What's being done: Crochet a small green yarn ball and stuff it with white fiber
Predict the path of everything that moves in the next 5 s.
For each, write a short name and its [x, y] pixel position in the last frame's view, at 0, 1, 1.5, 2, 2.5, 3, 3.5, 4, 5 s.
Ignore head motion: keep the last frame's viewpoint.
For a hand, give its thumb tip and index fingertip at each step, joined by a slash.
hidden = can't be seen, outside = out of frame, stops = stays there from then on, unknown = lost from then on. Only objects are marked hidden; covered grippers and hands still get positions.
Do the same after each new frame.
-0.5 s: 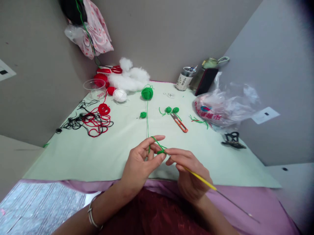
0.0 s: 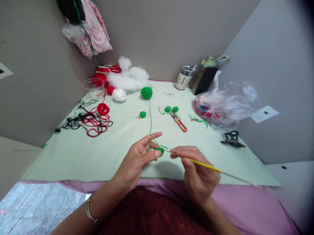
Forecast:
yellow-handled crochet hook: [205, 165] [198, 145] [187, 141] [175, 141] [188, 143] [190, 146] [205, 155] [195, 148] [197, 143]
small green crochet piece: [159, 151] [164, 157] [164, 151] [166, 153] [163, 152] [163, 149] [160, 147] [164, 149] [163, 151]
left hand: [165, 150]/[162, 133] [168, 155]/[170, 137] [173, 156]/[166, 134] [174, 158]/[170, 138] [167, 155]/[166, 139] [165, 152]/[163, 135] [165, 145]/[165, 131] [165, 146]/[164, 131] [167, 150]/[165, 133]
right hand: [181, 157]/[174, 153] [189, 143]/[180, 146] [181, 141]/[173, 143] [176, 139]/[170, 139] [182, 140]/[174, 142] [180, 143]/[173, 144] [182, 149]/[176, 146] [176, 144]/[171, 144] [184, 142]/[176, 146]

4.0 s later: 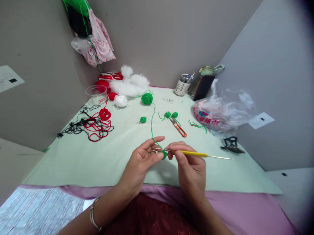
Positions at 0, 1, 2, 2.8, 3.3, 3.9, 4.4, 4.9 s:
yellow-handled crochet hook: [193, 153] [196, 149] [185, 187] [196, 153] [197, 149] [189, 186] [202, 160] [196, 159]
left hand: [165, 151]/[164, 137] [166, 155]/[165, 139] [165, 153]/[167, 141] [164, 153]/[165, 140] [162, 154]/[164, 143] [164, 156]/[162, 144] [160, 150]/[161, 138] [168, 155]/[166, 141]
right hand: [176, 149]/[170, 149] [184, 148]/[176, 151] [170, 162]/[162, 158] [179, 150]/[172, 151] [183, 148]/[174, 151] [170, 165]/[163, 160] [184, 154]/[176, 154] [173, 154]/[166, 152]

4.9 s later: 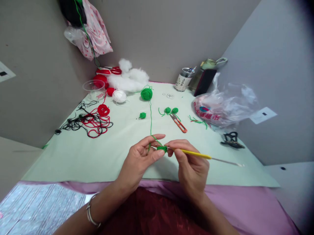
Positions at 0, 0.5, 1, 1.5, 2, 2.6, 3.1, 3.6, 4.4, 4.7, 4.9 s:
yellow-handled crochet hook: [196, 154] [191, 150] [198, 145] [198, 162] [183, 171] [194, 142] [192, 172] [193, 153] [192, 141] [196, 161] [174, 178]
left hand: [168, 150]/[166, 137] [164, 148]/[164, 135] [161, 148]/[162, 138] [162, 146]/[163, 135] [163, 146]/[164, 137] [161, 148]/[162, 138] [162, 150]/[159, 137] [165, 149]/[162, 134] [160, 147]/[162, 139] [160, 151]/[160, 140] [164, 149]/[160, 135]
right hand: [172, 149]/[166, 147] [174, 146]/[167, 146] [182, 144]/[173, 146] [175, 152]/[166, 148] [168, 153]/[160, 149] [181, 142]/[172, 144] [169, 157]/[159, 153] [173, 146]/[166, 147] [180, 141]/[171, 144] [174, 153]/[165, 152] [165, 156]/[157, 151]

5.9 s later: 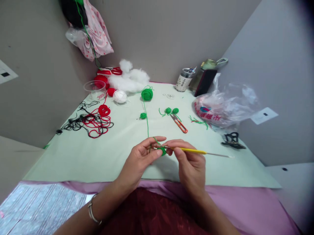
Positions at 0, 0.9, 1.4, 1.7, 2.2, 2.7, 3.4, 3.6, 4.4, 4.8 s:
yellow-handled crochet hook: [192, 151] [200, 151] [201, 154] [195, 147] [198, 156] [194, 149] [192, 148] [192, 141] [191, 152] [200, 153]
small green crochet piece: [162, 151] [158, 148] [159, 147] [164, 151] [157, 150] [161, 151] [163, 151] [161, 152] [162, 152] [157, 146]
left hand: [166, 149]/[166, 138] [162, 147]/[162, 134] [162, 145]/[164, 137] [166, 150]/[166, 138] [161, 150]/[162, 139] [164, 149]/[164, 136] [164, 151]/[166, 140] [163, 151]/[163, 140] [165, 151]/[166, 138] [160, 144]/[163, 136]
right hand: [173, 145]/[167, 145] [180, 147]/[172, 147] [178, 148]/[170, 145] [177, 144]/[170, 144] [176, 152]/[167, 151] [178, 146]/[169, 147] [174, 144]/[167, 144] [181, 141]/[173, 145] [174, 146]/[167, 147] [178, 147]/[172, 145]

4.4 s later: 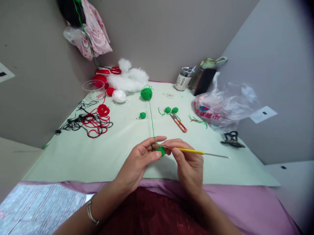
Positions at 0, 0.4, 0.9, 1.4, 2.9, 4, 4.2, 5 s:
yellow-handled crochet hook: [190, 151] [199, 152] [193, 141] [180, 176] [199, 164] [191, 150] [193, 143] [194, 146]
small green crochet piece: [161, 151] [156, 145] [161, 152] [160, 153] [156, 150] [164, 152] stops
left hand: [164, 150]/[165, 137] [159, 143]/[162, 135] [163, 150]/[163, 138] [163, 149]/[163, 136] [160, 151]/[159, 137] [165, 149]/[165, 137] [163, 149]/[165, 139] [162, 147]/[164, 134]
right hand: [173, 145]/[166, 147] [177, 146]/[171, 144] [181, 141]/[172, 144] [168, 156]/[159, 152] [175, 156]/[167, 151] [176, 146]/[168, 147] [180, 142]/[172, 144] [180, 144]/[170, 145]

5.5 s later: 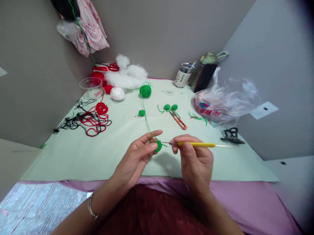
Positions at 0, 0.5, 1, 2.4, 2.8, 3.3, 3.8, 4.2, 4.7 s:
yellow-handled crochet hook: [199, 144] [189, 139] [186, 136] [192, 137] [198, 147] [180, 176] [194, 153] [195, 143] [196, 142]
left hand: [160, 143]/[162, 133] [165, 151]/[161, 134] [164, 150]/[163, 137] [162, 146]/[163, 136] [161, 149]/[159, 136] [163, 147]/[158, 131] [164, 147]/[162, 133] [162, 145]/[161, 134] [161, 148]/[162, 136]
right hand: [181, 143]/[172, 143] [178, 138]/[170, 141] [180, 135]/[172, 140] [183, 136]/[175, 142] [182, 144]/[172, 145] [166, 158]/[157, 151] [171, 148]/[164, 144] [180, 142]/[171, 144] [180, 142]/[171, 144]

